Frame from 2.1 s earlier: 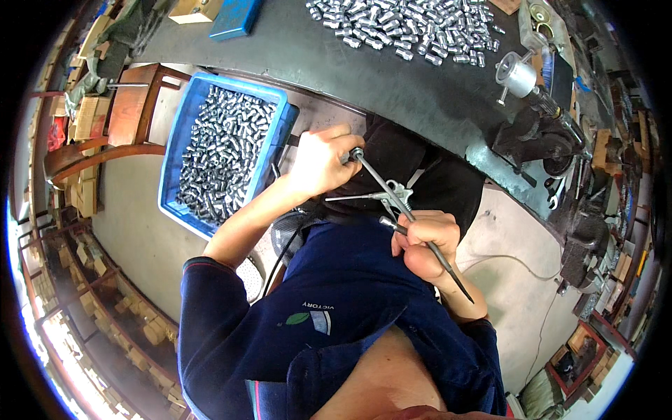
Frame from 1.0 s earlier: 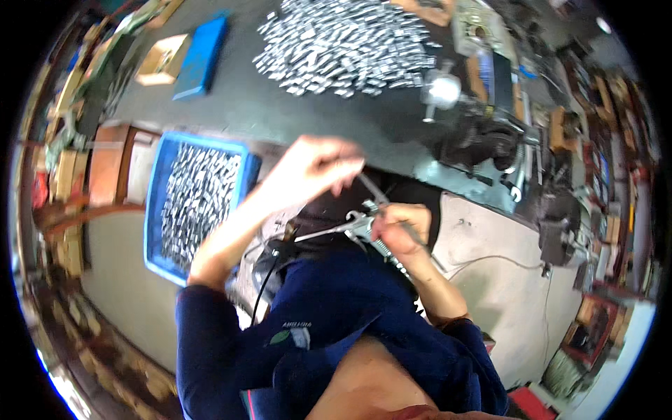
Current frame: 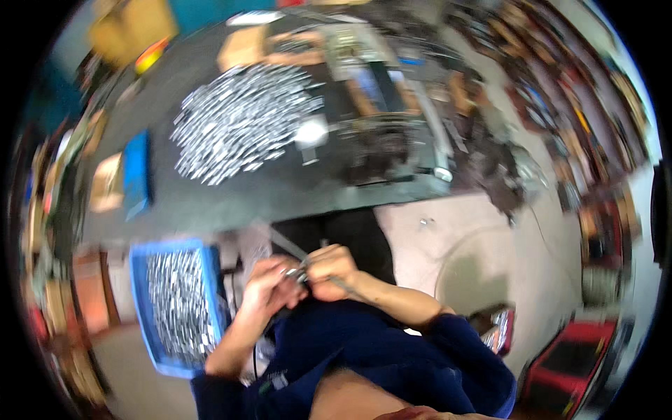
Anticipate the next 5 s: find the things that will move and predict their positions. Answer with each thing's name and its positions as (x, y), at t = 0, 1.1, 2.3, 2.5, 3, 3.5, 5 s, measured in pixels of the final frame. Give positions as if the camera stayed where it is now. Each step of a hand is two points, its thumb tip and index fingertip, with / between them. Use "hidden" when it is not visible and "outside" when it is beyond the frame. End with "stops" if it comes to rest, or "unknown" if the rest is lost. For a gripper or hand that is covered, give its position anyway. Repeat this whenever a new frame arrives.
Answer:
long round metal file: (320, 270) (308, 263) (307, 271) (308, 271) (311, 264) (307, 280) (320, 253)
short metal plug gauge: (303, 275) (303, 270) (295, 275) (294, 274) (297, 268) (297, 291) (307, 261)
small steel fitting: hidden hidden (281, 274) (283, 274) (275, 265) (246, 259) (246, 224)
left hand: (278, 268)/(297, 270) (183, 296)/(180, 289) (275, 267)/(282, 269) (281, 272)/(284, 268) (289, 270)/(287, 263) (250, 262)/(245, 251) (247, 226)/(245, 214)
right hand: (313, 287)/(330, 277) (307, 283)/(332, 276) (307, 289)/(318, 281) (300, 290)/(317, 279) (301, 277)/(322, 276) (303, 304)/(333, 291) (314, 267)/(335, 266)

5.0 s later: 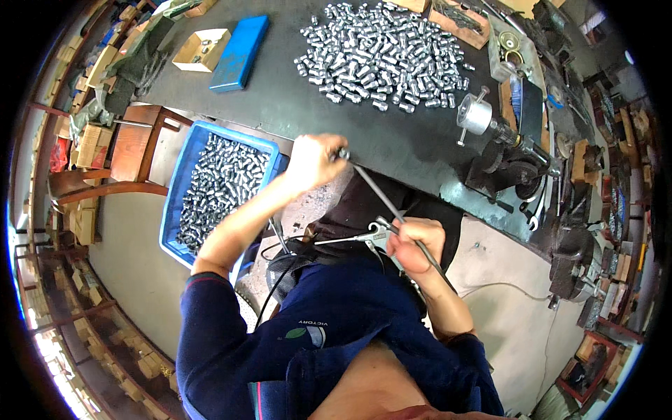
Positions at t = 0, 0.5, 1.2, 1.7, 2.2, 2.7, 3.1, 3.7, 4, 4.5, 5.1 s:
long round metal file: (406, 226) (409, 234) (386, 234) (381, 241) (380, 243) (384, 236) (386, 259) (371, 233) (380, 248) (364, 230) (393, 249)
short metal plug gauge: (390, 227) (398, 236) (374, 238) (363, 242) (359, 235) (364, 232) (367, 265) (351, 233) (357, 252) (337, 219) (372, 240)
small steel fitting: (341, 154) (305, 56) hidden hidden hidden hidden hidden hidden hidden hidden hidden
small steel fitting: hidden hidden hidden (289, 188) (345, 229) (346, 221) (323, 201) (313, 190) (311, 184) hidden hidden
left hand: (341, 158)/(345, 144) (319, 66)/(315, 49) (234, 178)/(228, 177) (282, 191)/(290, 179) (341, 212)/(349, 228) (353, 231)/(359, 221) (324, 208)/(328, 195) (313, 195)/(315, 183) (313, 189)/(315, 175) (336, 216)/(347, 199) (356, 30)/(356, 13)
right hand: (393, 237)/(413, 247) (402, 240)/(415, 260) (380, 241)/(396, 258) (374, 250)/(392, 258) (360, 257)/(383, 254) (369, 248)/(383, 249) (381, 277)/(400, 279) (361, 245)/(376, 251) (365, 277)/(392, 268) (345, 236)/(362, 234) (382, 257)/(397, 261)

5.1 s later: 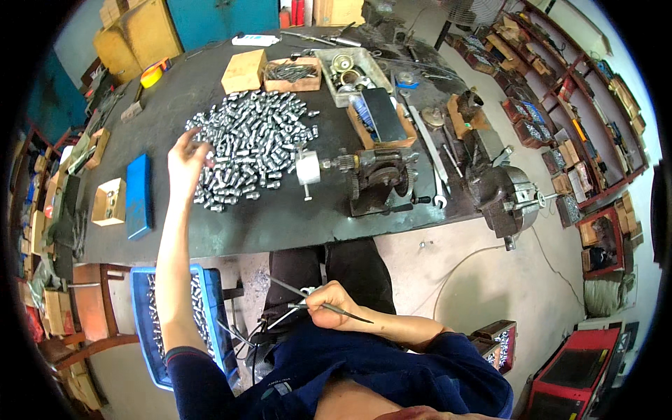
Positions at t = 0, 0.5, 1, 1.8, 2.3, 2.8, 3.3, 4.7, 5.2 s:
long round metal file: (319, 303) (307, 315) (306, 302) (311, 303) (297, 302) (297, 303) (308, 293) (342, 293) (354, 291)
short metal plug gauge: (298, 306) (300, 308) (302, 310) (302, 311) (278, 308) (282, 306) (286, 298) hidden (341, 290)
silver air blow gun: (313, 298) (313, 298) (313, 298) (313, 298) hidden hidden hidden (314, 297) (328, 302)
small steel fitting: hidden hidden hidden hidden (254, 307) (271, 306) (269, 296) (242, 288) (262, 294)
left hand: (208, 145)/(203, 128) (169, 318)/(161, 306) (182, 311)/(178, 300) (188, 298)/(183, 291) (244, 300)/(260, 300) (265, 297)/(278, 298) (275, 300)/(279, 288) (234, 287)/(243, 283) (251, 289)/(269, 295)
right hand: (314, 314)/(328, 310) (305, 326)/(316, 323) (302, 308)/(325, 315) (307, 315)/(319, 314) (287, 326)/(313, 307) (293, 318)/(304, 310) (294, 305)/(311, 306) (340, 306)/(347, 301) (344, 296)/(361, 302)

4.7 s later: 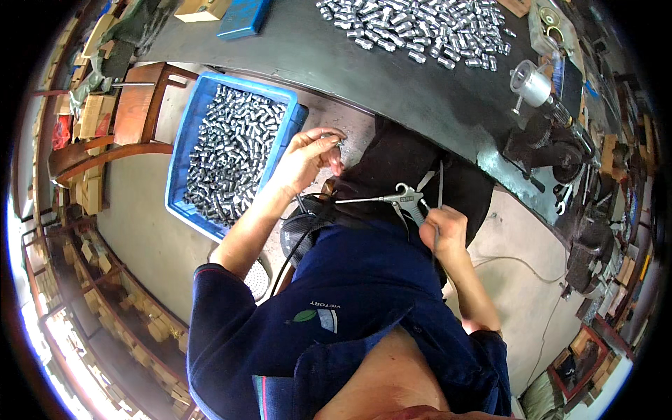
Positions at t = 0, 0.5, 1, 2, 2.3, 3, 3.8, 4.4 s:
long round metal file: (438, 215) (450, 222) (437, 241) (433, 229) (438, 227) (451, 222) (434, 218) (429, 219)
short metal plug gauge: hidden (438, 211) (421, 231) (420, 220) (427, 219) (441, 211) (420, 213) (412, 213)
silver air blow gun: (407, 199) (416, 212) (410, 251) (400, 233) (408, 226) (415, 213) (419, 195) (419, 195)
small steel fitting: (339, 144) (355, 162) (355, 165) (354, 170) (348, 166) outside hidden hidden
left hand: (332, 138)/(343, 139) (348, 151)/(361, 167) (400, 198)/(387, 214) (358, 161)/(361, 171) (351, 157)/(354, 165) outside (263, 128)/(258, 125) (256, 130)/(249, 124)
right hand: (426, 226)/(438, 228) (438, 221)/(445, 237) (422, 247)/(432, 252) (415, 231)/(429, 242) (428, 230)/(432, 241) (436, 218)/(446, 235) (417, 244)/(435, 239) (412, 222)/(431, 237)

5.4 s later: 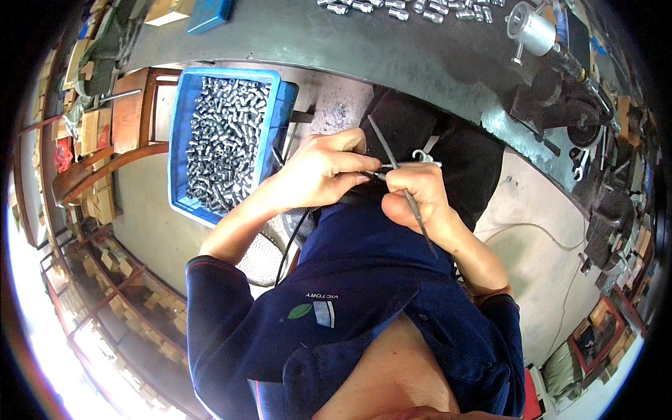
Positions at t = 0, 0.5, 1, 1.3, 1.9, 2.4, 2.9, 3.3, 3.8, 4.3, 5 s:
long round metal file: (403, 184) (429, 187) (415, 204) (402, 178) (422, 195) (430, 189) (427, 187) (428, 189) (431, 191) (499, 208) (463, 218)
short metal plug gauge: (380, 176) (404, 182) (385, 206) (366, 165) (395, 192) (410, 188) (407, 186) (410, 190) hidden hidden hidden
small steel fitting: (364, 172) (346, 135) (342, 135) (354, 132) outside hidden hidden hidden hidden hidden hidden
left hand: (362, 181)/(377, 166) (353, 141)/(356, 130) (344, 142)/(348, 127) (352, 138)/(357, 122) outside (223, 64)/(224, 55) (249, 117)/(243, 114) (250, 120)/(249, 115) (251, 122)/(245, 118) (248, 122)/(242, 117) (238, 117)/(242, 112)
right hand: (384, 202)/(409, 195) (419, 199)/(436, 208) (403, 219)/(426, 223) (378, 184)/(400, 183) (398, 220)/(429, 216) (413, 198)/(433, 208) (412, 196)/(430, 206) (413, 196)/(428, 207) (418, 198)/(438, 216) (567, 323)/(557, 312) (516, 321)/(492, 294)

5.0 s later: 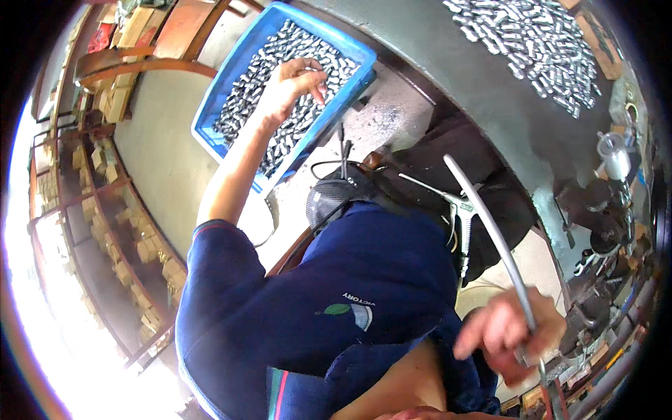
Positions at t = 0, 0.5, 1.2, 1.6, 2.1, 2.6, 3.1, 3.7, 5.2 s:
long round metal file: (514, 273) (483, 228) (474, 215) (489, 235) (477, 235) (504, 238) (488, 232) (480, 228) (473, 207)
short metal plug gauge: hidden (465, 212) (459, 202) (473, 230) (451, 216) (492, 231) (478, 225) (468, 224) (458, 192)
small steel fitting: hidden (435, 171) (450, 182) (429, 140) (435, 157) (505, 73) hidden hidden hidden
left hand: (323, 74)/(325, 71) (438, 147)/(441, 178) (451, 195)/(457, 184) (431, 148)/(437, 139) (428, 160)/(443, 150) (497, 71)/(510, 64) (347, 3)/outside (319, 78)/(317, 73) (452, 185)/(456, 173)
right hand: (526, 366)/(512, 341) (456, 239)/(474, 244) (453, 214)/(462, 229) (473, 247)/(483, 262) (456, 237)/(470, 252) (488, 248)/(493, 264) (479, 234)/(479, 257) (470, 233)/(470, 252) (453, 211)/(462, 220)

